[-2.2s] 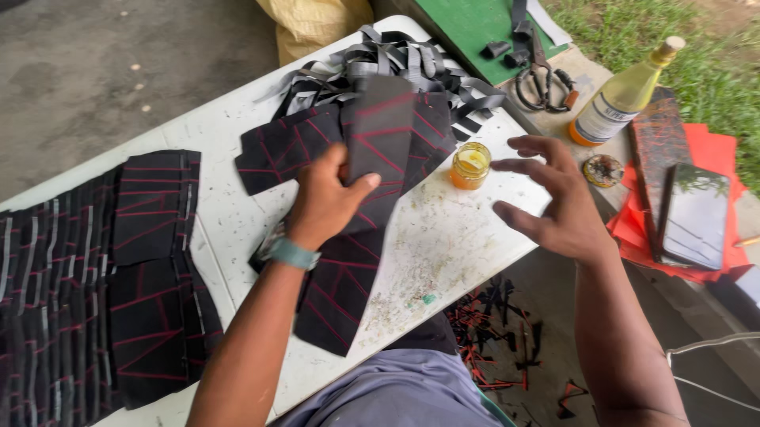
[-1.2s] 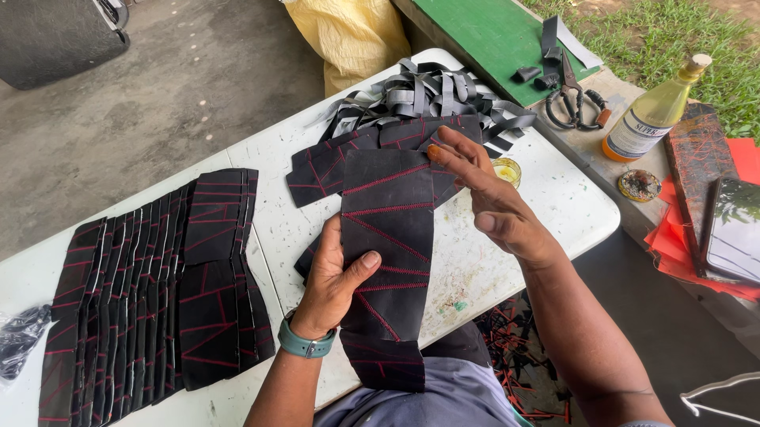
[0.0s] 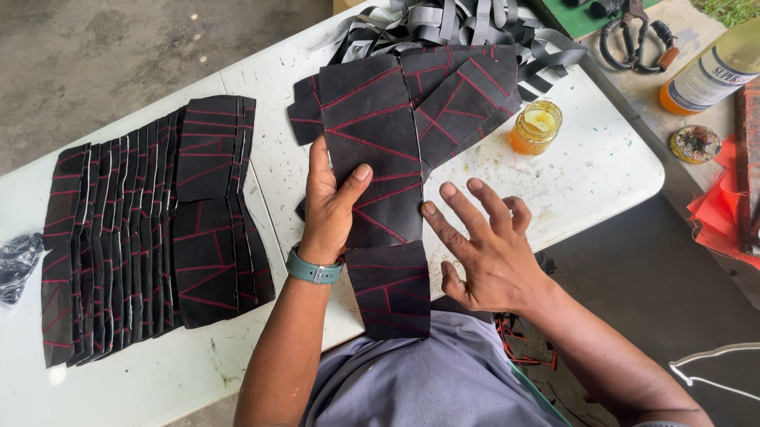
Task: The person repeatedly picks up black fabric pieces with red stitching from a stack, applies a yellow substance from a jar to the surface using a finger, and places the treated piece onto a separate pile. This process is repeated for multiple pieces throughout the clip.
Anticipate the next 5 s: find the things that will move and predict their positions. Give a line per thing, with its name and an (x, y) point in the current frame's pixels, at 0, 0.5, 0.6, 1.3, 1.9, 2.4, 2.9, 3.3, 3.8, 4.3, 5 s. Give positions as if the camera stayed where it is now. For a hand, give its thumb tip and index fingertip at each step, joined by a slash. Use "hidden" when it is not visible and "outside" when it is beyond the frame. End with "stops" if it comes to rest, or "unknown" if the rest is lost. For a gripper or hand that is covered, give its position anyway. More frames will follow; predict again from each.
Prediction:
black fabric piece with red stitching: (380, 192) (397, 202) (404, 205) (399, 194) (401, 202) (405, 210) (404, 215) (404, 219) (404, 219) (412, 208) (399, 216)
left hand: (368, 167)/(343, 122) (387, 192)/(373, 140) (394, 196)/(381, 140) (390, 162)/(374, 115) (405, 241)/(407, 214) (409, 252)/(396, 218) (405, 253)/(389, 213) (407, 253)/(392, 216) (407, 238)/(387, 197) (410, 208)/(386, 166) (395, 261)/(383, 217)
right hand: (449, 264)/(425, 208) (488, 217)/(480, 151) (485, 192)/(475, 119) (445, 287)/(458, 198) (539, 147)/(544, 118) (547, 144)/(547, 128) (465, 244)/(428, 189) (455, 250)/(425, 192) (469, 285)/(440, 210) (502, 295)/(466, 237) (495, 254)/(477, 198)

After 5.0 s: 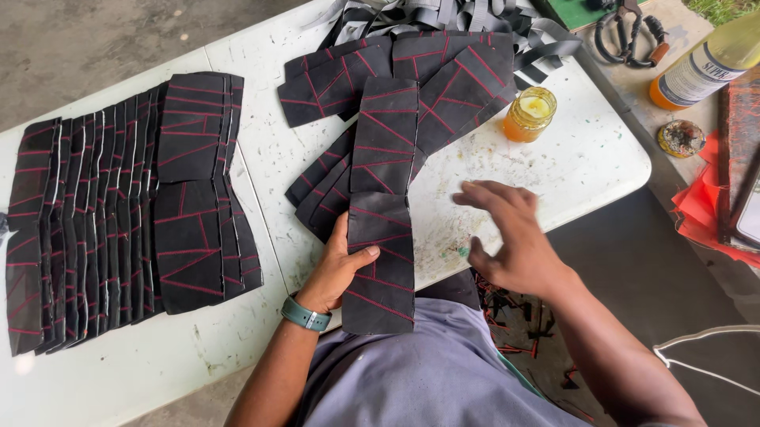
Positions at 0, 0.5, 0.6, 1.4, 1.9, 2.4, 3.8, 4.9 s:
round stained jar lid: (680, 138) (680, 138) (680, 138) (675, 132) (572, 150) (582, 149) stops
left hand: (377, 250)/(366, 205) (373, 250)/(362, 205) (373, 249)/(361, 206) (373, 247)/(362, 205) (371, 247)/(360, 204) (372, 246)/(362, 204) (374, 224)/(351, 184) (366, 206)/(343, 168)
right hand: (480, 244)/(464, 187) (426, 244)/(389, 193) (425, 246)/(392, 196) (656, 138)/(745, 80) (561, 165)/(576, 119) (563, 162)/(620, 123) (496, 260)/(436, 190) (466, 281)/(435, 236)

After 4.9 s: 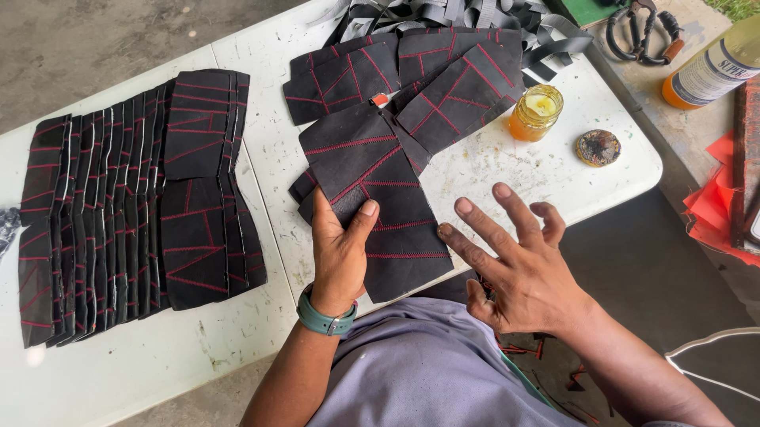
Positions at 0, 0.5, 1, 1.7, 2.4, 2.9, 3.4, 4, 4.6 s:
black fabric piece with red stitching: (378, 193) (377, 193) (376, 195) (364, 231) (361, 237) (357, 239) (284, 252) (93, 93) (165, 174)
left hand: (373, 203)/(351, 165) (369, 202)/(346, 164) (369, 205)/(346, 168) (361, 262)/(340, 208) (359, 271)/(344, 218) (358, 274)/(342, 224) (280, 268)/(252, 197) (83, 92)/(30, 33) (149, 207)/(115, 176)
right hand: (474, 281)/(443, 235) (512, 322)/(476, 283) (475, 304)/(454, 264) (451, 265)/(411, 204) (431, 232)/(395, 191) (429, 243)/(407, 213) (456, 227)/(442, 185) (475, 215)/(477, 153) (486, 214)/(494, 157)

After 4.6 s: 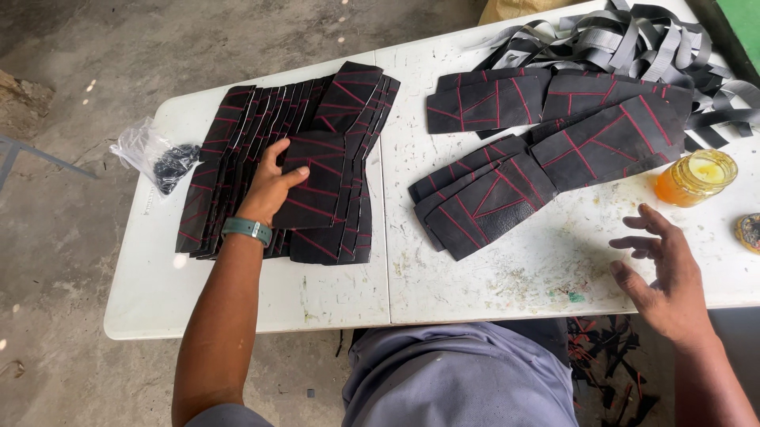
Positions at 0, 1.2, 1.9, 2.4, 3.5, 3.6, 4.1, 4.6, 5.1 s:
black fabric piece with red stitching: (328, 148) (352, 161) stops
black fabric piece with red stitching: (546, 172) (575, 169) (596, 156) (573, 205) (580, 207) (576, 204) (574, 204) (576, 193) (567, 193)
left hand: (306, 172)/(288, 140) (577, 161)/(569, 120) (618, 132)/(593, 118) (562, 194)/(565, 135) (558, 202)/(559, 142) (558, 200)/(558, 141) (556, 196)/(551, 137) (556, 188)/(550, 130) (553, 181)/(545, 126)
right hand: (616, 268)/(645, 211) (724, 206)/(744, 171) (734, 214)/(750, 183) outside (707, 245)/(709, 153) (688, 254)/(688, 166) (641, 273)/(658, 186) (618, 291)/(596, 239) (612, 289)/(584, 261)

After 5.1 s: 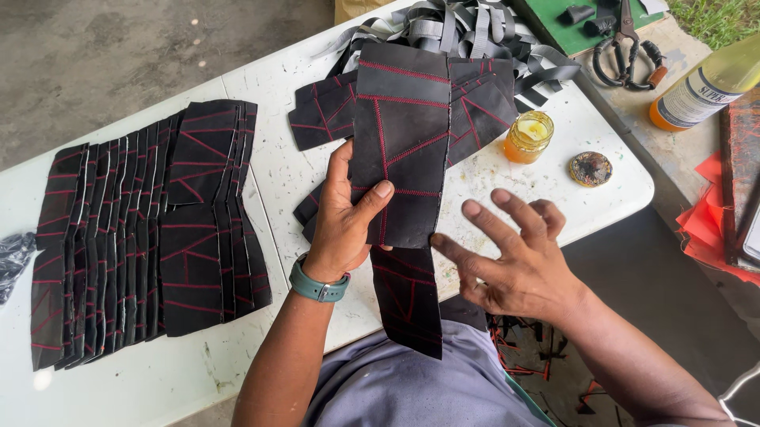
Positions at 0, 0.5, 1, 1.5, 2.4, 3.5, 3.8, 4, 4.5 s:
black fabric piece with red stitching: (401, 192) (403, 220) (396, 215) (393, 218) (390, 229) (382, 228) stops
left hand: (389, 184)/(370, 134) (376, 173)/(341, 151) (392, 264)/(390, 233) (392, 265)/(384, 227) (386, 266)/(375, 217) (377, 261)/(360, 213) (375, 276)/(358, 218) (388, 272)/(377, 223) (382, 251)/(364, 209)
right hand: (465, 262)/(435, 247) (419, 254)/(452, 190) (523, 168)/(537, 126) (519, 163)/(527, 136) (463, 253)/(430, 195) (446, 277)/(416, 239) (522, 200)/(527, 166) (553, 155)/(549, 135) (476, 295)/(440, 225)

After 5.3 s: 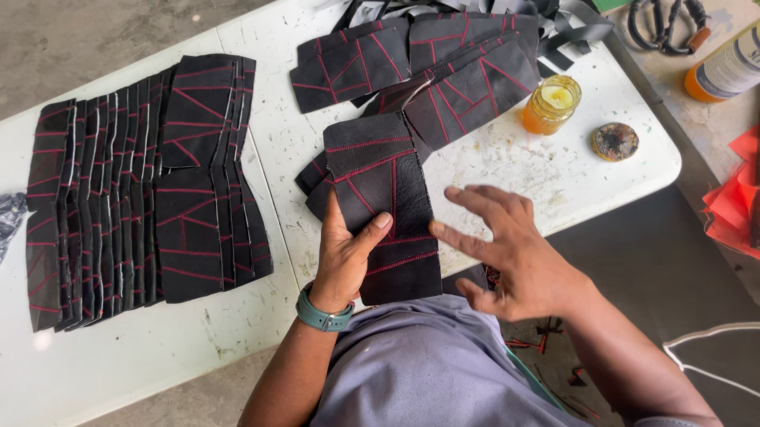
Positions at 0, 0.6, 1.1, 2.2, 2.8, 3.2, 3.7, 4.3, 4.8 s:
black fabric piece with red stitching: (385, 196) (386, 196) (358, 219) (56, 61) (154, 161) (170, 170) (158, 172) stops
small glass jar of yellow glue: (550, 106) (550, 106) (550, 106) (550, 106) (550, 106) (550, 106) (550, 106) (545, 108) (513, 126)
stack of black red-stitched fabric pieces: (408, 47) (408, 47) (408, 47) (408, 47) (408, 47) (408, 47) (408, 47) (404, 55) (358, 89)
left hand: (388, 214)/(368, 170) (390, 217)/(369, 169) (363, 230)/(334, 162) (41, 44)/outside (141, 186)/(114, 156) (169, 222)/(139, 191) (310, 146)/(282, 109) (347, 88)/(323, 68) (321, 163)/(286, 145)
right hand: (470, 290)/(435, 231) (468, 302)/(439, 277) (477, 240)/(474, 190) (458, 245)/(478, 180) (464, 237)/(481, 170) (459, 241)/(471, 175) (546, 144)/(627, 59) (525, 130)/(593, 63) (498, 148)/(557, 71)

